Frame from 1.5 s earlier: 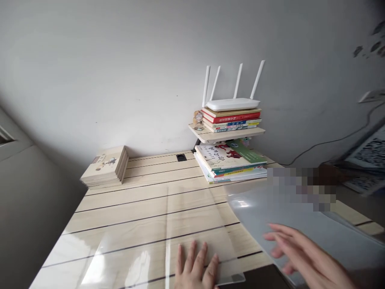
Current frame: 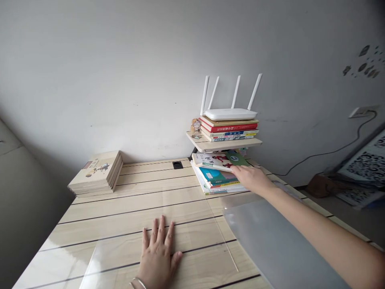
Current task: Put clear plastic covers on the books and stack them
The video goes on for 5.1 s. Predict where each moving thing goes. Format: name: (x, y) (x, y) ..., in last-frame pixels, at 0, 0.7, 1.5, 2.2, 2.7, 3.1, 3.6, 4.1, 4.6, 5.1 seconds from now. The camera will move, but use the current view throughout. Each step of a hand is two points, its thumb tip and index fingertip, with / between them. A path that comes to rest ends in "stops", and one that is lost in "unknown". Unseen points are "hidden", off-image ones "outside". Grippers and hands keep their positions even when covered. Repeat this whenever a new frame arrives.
green and white book: (221, 161) (215, 186) (185, 234) (187, 239) (185, 227) (185, 227) (185, 227) (186, 221) (187, 222) (191, 221)
clear plastic book cover: (161, 239) (161, 239) (161, 239) (161, 239) (161, 239) (161, 239) (161, 239) (161, 239) (161, 239) (154, 229)
left hand: (177, 248)/(174, 223) (214, 192)/(214, 191) (169, 231)/(166, 227) (160, 246)/(159, 223) (167, 246)/(158, 222) (169, 241)/(159, 219) (169, 233)/(158, 213) (169, 232)/(159, 213) (136, 221)/(129, 210) (118, 228)/(108, 220)
right hand: (235, 173)/(234, 174) (219, 175)/(225, 176) (203, 223)/(200, 227) (208, 236)/(202, 236) (208, 197)/(201, 194) (208, 193)/(206, 195) (210, 190)/(208, 193) (198, 206)/(204, 210) (197, 211)/(208, 212) (198, 203)/(198, 202)

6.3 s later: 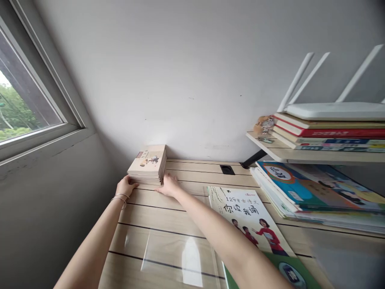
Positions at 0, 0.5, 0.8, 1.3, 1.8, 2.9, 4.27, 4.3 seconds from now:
green and white book: (256, 234) (256, 234) (256, 234) (256, 234) (251, 234) (247, 220) (245, 223) (245, 223)
left hand: (136, 184)/(135, 178) (131, 180)/(130, 179) (130, 180)/(128, 179) (143, 191)/(142, 182) (227, 238)/(220, 213) unknown
right hand: (154, 190)/(161, 172) (150, 183)/(156, 174) (148, 183)/(155, 174) (213, 186)/(211, 182) (262, 221)/(268, 227) (261, 205)/(258, 207) (257, 207)/(251, 205) (257, 207)/(250, 204)

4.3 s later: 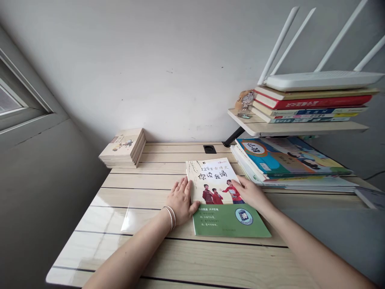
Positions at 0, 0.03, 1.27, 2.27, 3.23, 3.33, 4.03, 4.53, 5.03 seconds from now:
green and white book: (221, 195) (221, 195) (218, 193) (218, 196) (225, 215) (222, 217) (208, 222) (198, 225) (200, 224)
clear plastic book cover: (183, 195) (183, 195) (183, 195) (183, 195) (187, 201) (188, 200) (204, 185) stops
left hand: (200, 202)/(191, 181) (199, 202)/(191, 181) (197, 198)/(190, 180) (195, 199)/(187, 181) (192, 199)/(192, 184) (190, 196)/(192, 183) (192, 185)/(198, 178) (179, 191)/(187, 188) (174, 193)/(183, 189)
right hand: (231, 180)/(227, 179) (231, 180)/(226, 179) (233, 182)/(236, 186) (225, 181)/(229, 184) (240, 203)/(236, 198) (242, 210)/(238, 206) unknown

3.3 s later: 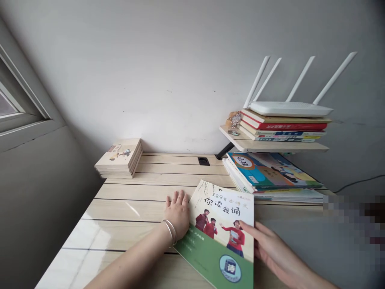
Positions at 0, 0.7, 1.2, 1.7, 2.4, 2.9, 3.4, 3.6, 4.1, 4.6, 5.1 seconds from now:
green and white book: (218, 230) (206, 234) (196, 238) (198, 236) (202, 226) (199, 228) (202, 227) (201, 227) (201, 226) (201, 225) (199, 223)
clear plastic book cover: (185, 212) (201, 197) (200, 194) (200, 194) (200, 194) (191, 178) (196, 173) (194, 170) (195, 170) (193, 166) (192, 166)
left hand: (187, 208)/(188, 194) (189, 197)/(195, 190) (176, 202)/(184, 200) (172, 205)/(181, 200) (167, 195)/(158, 204) (161, 180)/(158, 179) (173, 175)/(171, 174) (172, 171)/(169, 174) (167, 173)/(165, 175) (166, 172)/(161, 175) (165, 173)/(165, 170)

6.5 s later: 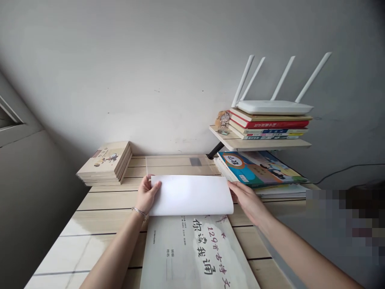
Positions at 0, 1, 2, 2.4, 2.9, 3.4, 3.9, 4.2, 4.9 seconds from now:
clear plastic book cover: (183, 168) (184, 168) (185, 171) (186, 171) (187, 172) (188, 174) (188, 174) (186, 173) (184, 172)
left hand: (161, 182)/(155, 179) (160, 186)/(155, 181) (155, 188)/(152, 195) (155, 188)/(152, 195) (161, 188)/(152, 198) (161, 189)/(153, 197) (158, 185)/(151, 198) stops
right hand: (227, 181)/(227, 186) (221, 180)/(223, 186) (222, 182)/(226, 188) (222, 184)/(229, 189) (224, 185)/(230, 189) (226, 188)/(231, 190) (224, 188)/(231, 181) (210, 200)/(206, 192) (180, 203)/(180, 184)

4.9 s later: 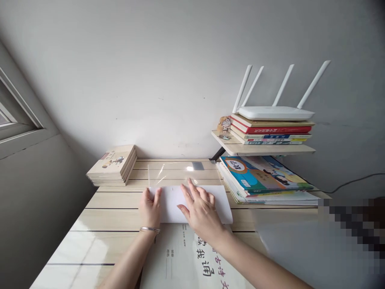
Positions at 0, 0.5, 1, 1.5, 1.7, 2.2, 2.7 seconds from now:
left hand: (159, 189)/(152, 200) (159, 190)/(153, 199) (158, 190)/(155, 193) (158, 190)/(157, 193) (159, 190)/(158, 191) (158, 190)/(157, 189) (161, 191)/(152, 180)
right hand: (180, 204)/(181, 186) (213, 189)/(211, 176) (218, 187)/(217, 180) (219, 187)/(224, 181) (219, 187)/(220, 186) (222, 189)/(226, 196) (223, 188)/(221, 182)

